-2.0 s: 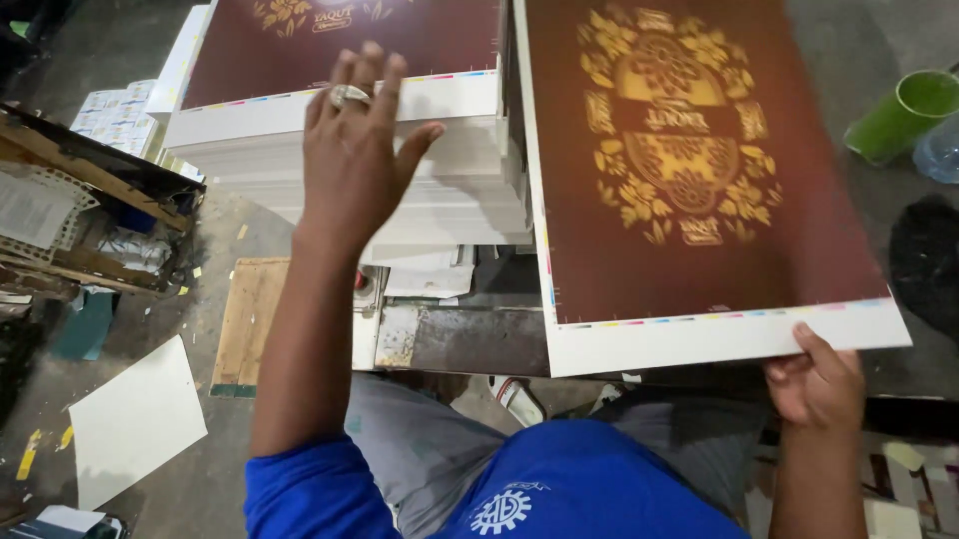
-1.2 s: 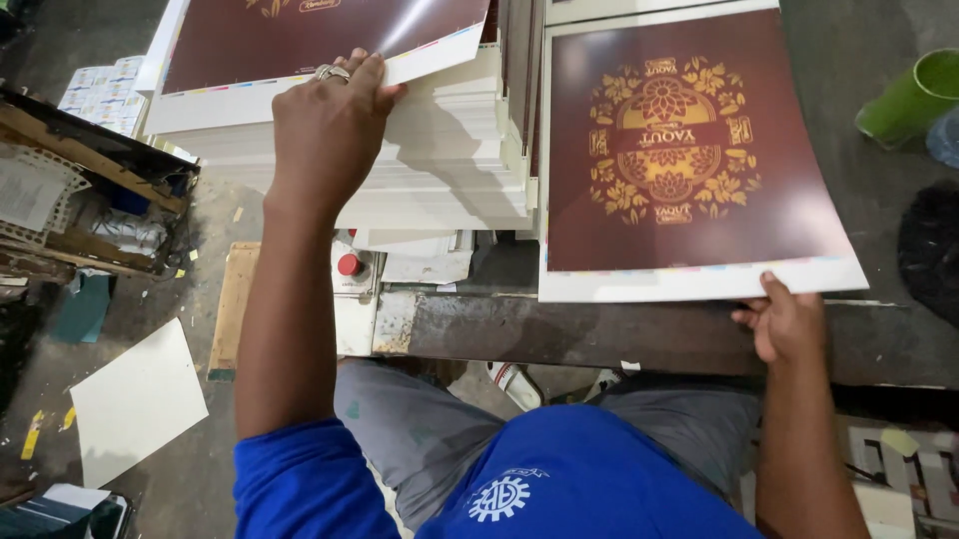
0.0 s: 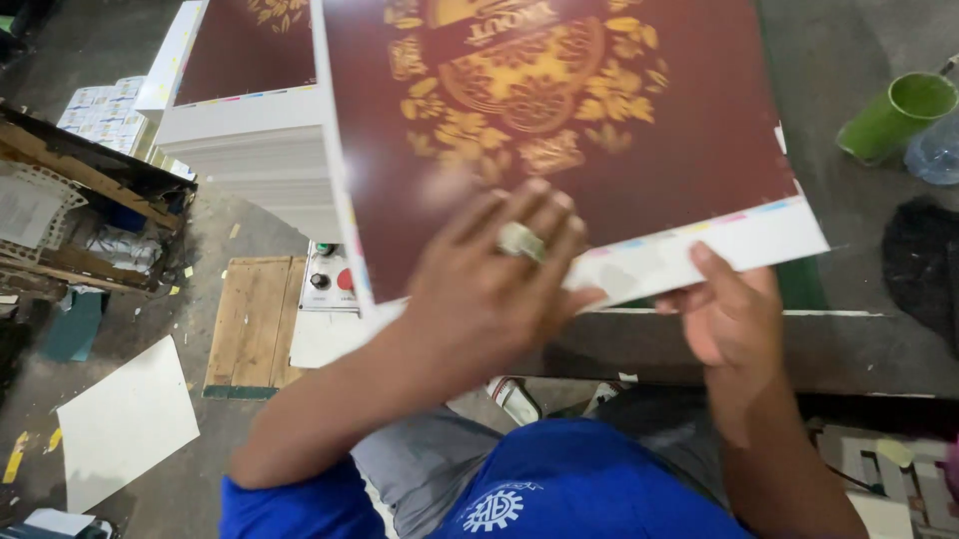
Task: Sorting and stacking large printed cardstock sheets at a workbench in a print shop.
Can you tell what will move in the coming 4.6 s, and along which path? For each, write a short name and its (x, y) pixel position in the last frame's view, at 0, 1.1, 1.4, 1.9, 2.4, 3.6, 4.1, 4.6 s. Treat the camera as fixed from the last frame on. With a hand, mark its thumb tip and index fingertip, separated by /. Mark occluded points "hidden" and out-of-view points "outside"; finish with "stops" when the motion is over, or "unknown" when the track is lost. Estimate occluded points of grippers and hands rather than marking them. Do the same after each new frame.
maroon and gold printed sheet: (532, 60) (671, 187) (662, 145) (684, 111) (684, 111) (684, 111) hidden hidden
maroon and gold printed sheet: (252, 45) (329, 46) (320, 44) (416, 65) (550, 65) (659, 176) (644, 131) (644, 131)
maroon and gold printed sheet: hidden hidden hidden (202, 75) (202, 75) (310, 59) (289, 59) (460, 67)
left hand: (592, 298)/(570, 222) (409, 100)/(391, 84) (397, 87)/(380, 81) (534, 167)/(514, 149) (580, 288)/(559, 225) (410, 104)/(385, 77) (395, 84)/(378, 75) (639, 287)/(622, 234)
right hand: (701, 249)/(698, 223) (767, 330)/(775, 316) (760, 273)/(752, 267) (687, 263)/(684, 235) (723, 264)/(717, 243) (765, 322)/(767, 307) (740, 306)/(742, 285) (687, 245)/(679, 210)

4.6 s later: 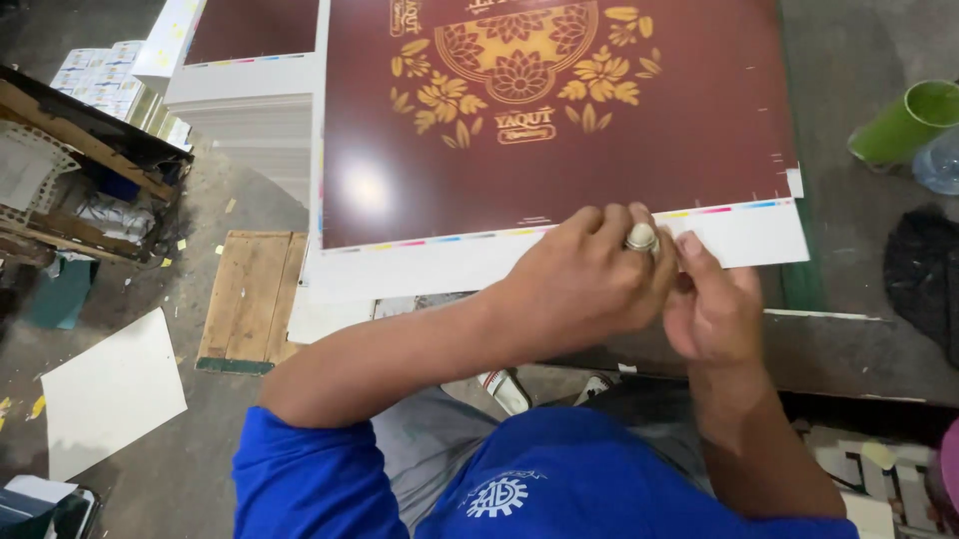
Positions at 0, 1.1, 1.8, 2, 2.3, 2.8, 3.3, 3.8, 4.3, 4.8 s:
maroon and gold printed sheet: (517, 37) (703, 198) (677, 122) (677, 122) (677, 122) (677, 122) (677, 122) (677, 122) hidden hidden
maroon and gold printed sheet: (252, 30) (345, 20) (311, 19) (378, 39) (512, 38) (634, 91) (727, 170) (694, 172) outside outside
maroon and gold printed sheet: hidden hidden (249, 23) (249, 23) (249, 23) (249, 23) (249, 23) (352, 12) (334, 11) outside
left hand: (655, 280)/(642, 227) (451, 96)/(421, 46) (405, 40)/(401, 28) (471, 105)/(466, 80) (624, 277)/(635, 226) (506, 173)/(487, 109) (451, 113)/(406, 30) (434, 70)/(413, 38) (403, 54)/(402, 34) (630, 236)/(633, 188)
right hand: (700, 244)/(692, 209) (793, 379)/(805, 366) (751, 305)/(763, 293) (713, 304)/(718, 280) (685, 270)/(656, 240) (762, 309)/(769, 295) (813, 382)/(825, 365) (773, 344)/(785, 325) (753, 313)/(760, 295) (656, 250)/(637, 211)

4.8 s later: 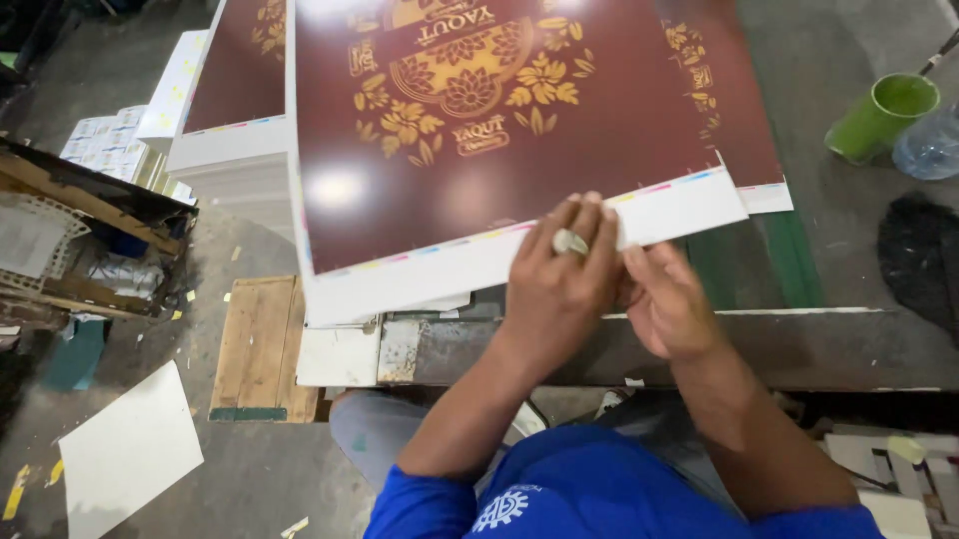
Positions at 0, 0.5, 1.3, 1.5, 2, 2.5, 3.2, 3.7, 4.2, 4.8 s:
maroon and gold printed sheet: (472, 52) (602, 106) (658, 204) (647, 190) (629, 145) (629, 145) (629, 145) (629, 145) hidden hidden
maroon and gold printed sheet: (243, 63) (243, 63) (328, 85) (324, 88) (317, 77) (463, 59) (696, 156) (675, 216) (652, 164) (627, 50)
maroon and gold printed sheet: hidden hidden hidden hidden (459, 103) (459, 103) (459, 103) (337, 77) (331, 92) (459, 79)
left hand: (605, 252)/(602, 208) (444, 205)/(417, 155) (425, 132)/(402, 124) (418, 136)/(399, 126) (380, 140)/(374, 129) (634, 289)/(617, 247) (450, 179)/(396, 111) (424, 168)/(401, 132) (396, 149)/(392, 135) (601, 269)/(582, 233)
right hand: (636, 261)/(614, 225) (775, 309)/(771, 290) (787, 367)/(794, 351) (765, 339)/(774, 323) (736, 308)/(749, 290) (664, 262)/(640, 236) (822, 363)/(827, 350) (803, 387)/(811, 376) (767, 297)/(767, 283) (655, 293)/(640, 255)

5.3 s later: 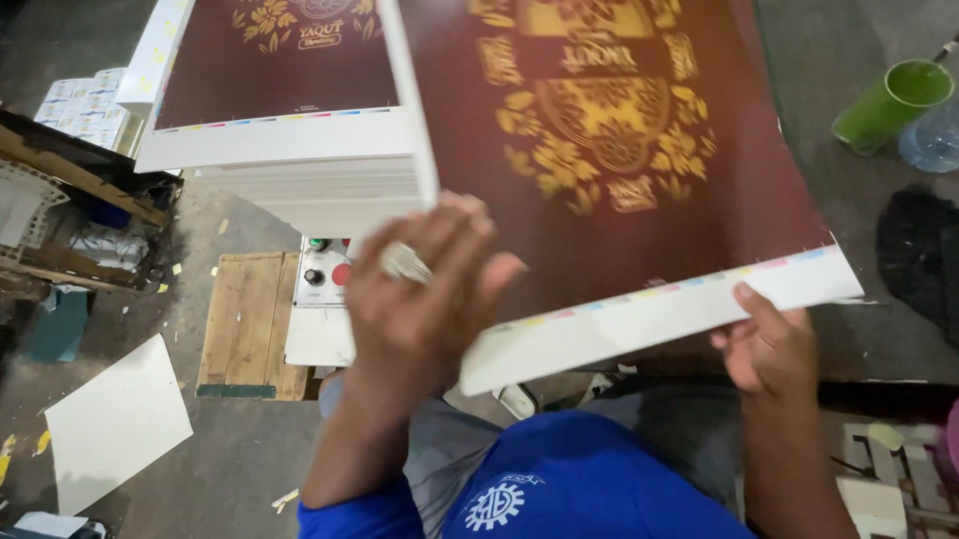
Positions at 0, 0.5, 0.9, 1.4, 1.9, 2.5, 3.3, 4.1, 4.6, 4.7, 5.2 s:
maroon and gold printed sheet: (596, 82) (702, 198) (683, 215) (660, 142) (700, 101) (700, 101) (700, 101) hidden hidden hidden hidden
maroon and gold printed sheet: (285, 42) (331, 41) (333, 45) (321, 54) (423, 37) (655, 118) (674, 206) (664, 120) hidden hidden hidden
maroon and gold printed sheet: hidden hidden hidden hidden (193, 69) (193, 69) (337, 56) (395, 55) (525, 63) (569, 68) (714, 150)
left hand: (509, 265)/(486, 223) (459, 165)/(411, 105) (428, 148)/(413, 121) (407, 146)/(400, 119) (600, 256)/(589, 217) (458, 184)/(421, 125) (424, 176)/(396, 118) (480, 193)/(467, 162) (601, 305)/(579, 247) (540, 270)/(514, 214) (443, 194)/(388, 120)
right hand: (744, 289)/(750, 274) (821, 382)/(825, 378) (788, 376)/(800, 356) (759, 279)/(755, 272) (665, 276)/(656, 246) (780, 318)/(788, 303) (790, 368)/(801, 348) (719, 295)/(719, 267) (714, 253)/(705, 229) (747, 275)/(743, 255) (825, 373)/(828, 360)

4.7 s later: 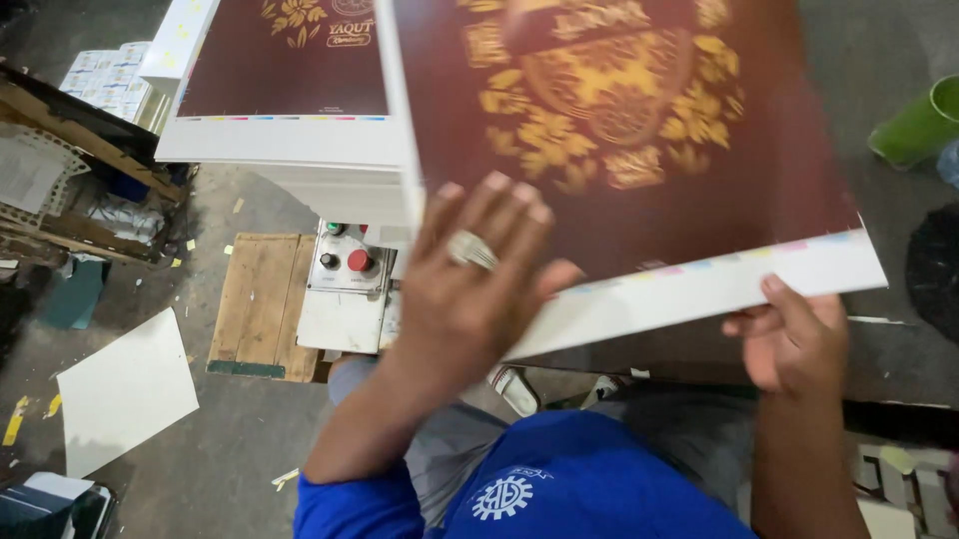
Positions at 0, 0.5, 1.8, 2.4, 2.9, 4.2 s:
maroon and gold printed sheet: (607, 60) (748, 152) (686, 129) hidden hidden hidden
maroon and gold printed sheet: (292, 45) (292, 45) (346, 39) (528, 47) (693, 135) (701, 32)
maroon and gold printed sheet: hidden hidden (502, 101) (502, 101) (502, 101) (364, 47)
left hand: (562, 266)/(539, 208) (465, 185)/(414, 109) (406, 139)/(394, 111) (658, 333)/(656, 258) (473, 197)/(426, 120) (395, 152)/(392, 119)
right hand: (771, 282)/(768, 262) (845, 387)/(850, 374) (784, 303)/(793, 291) (696, 258)/(682, 229) (805, 345)/(819, 326) (767, 317)/(775, 304)

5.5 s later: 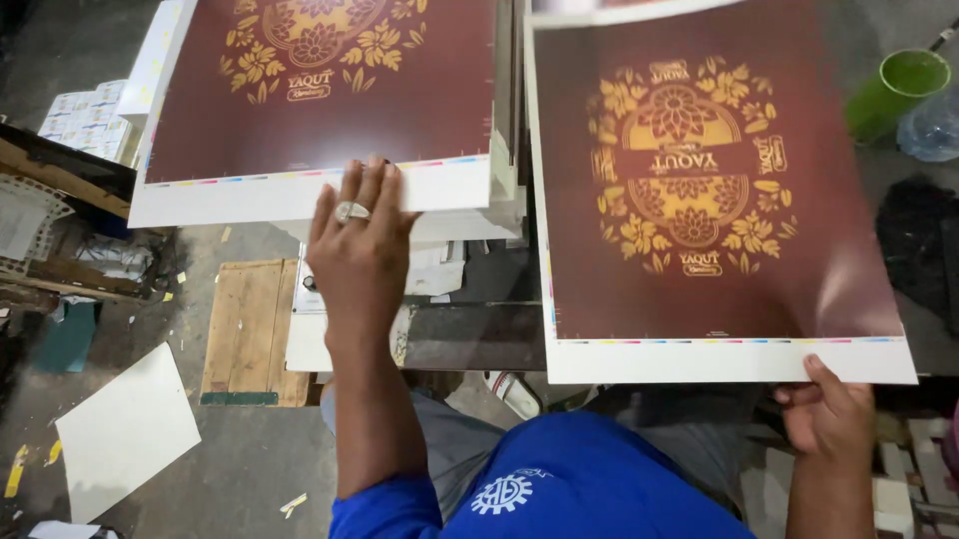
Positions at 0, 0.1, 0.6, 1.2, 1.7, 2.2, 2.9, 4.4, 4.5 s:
maroon and gold printed sheet: (689, 168) (686, 191) (662, 196) (654, 137) (654, 137) (654, 137) (654, 137) hidden hidden
maroon and gold printed sheet: (318, 45) (319, 49) (322, 68) (343, 74) (499, 58) (689, 135) (676, 207) hidden hidden
maroon and gold printed sheet: hidden hidden hidden (168, 147) (168, 147) (168, 147) (328, 61) (587, 88) (623, 105)
left hand: (411, 206)/(391, 169) (399, 184)/(384, 157) (414, 207)/(399, 170) (418, 221)/(416, 195) (605, 326)/(586, 274) (454, 246)/(394, 183) (422, 192)/(403, 175) (496, 292)/(469, 249) (457, 257)/(424, 215)
right hand: (809, 356)/(821, 346) (814, 370)/(827, 360) (771, 348)/(781, 335) (735, 307)/(739, 284) (691, 257)/(683, 230) (821, 355)/(826, 344) (806, 375)/(812, 370) (760, 288)/(762, 266) (778, 309)/(783, 296)

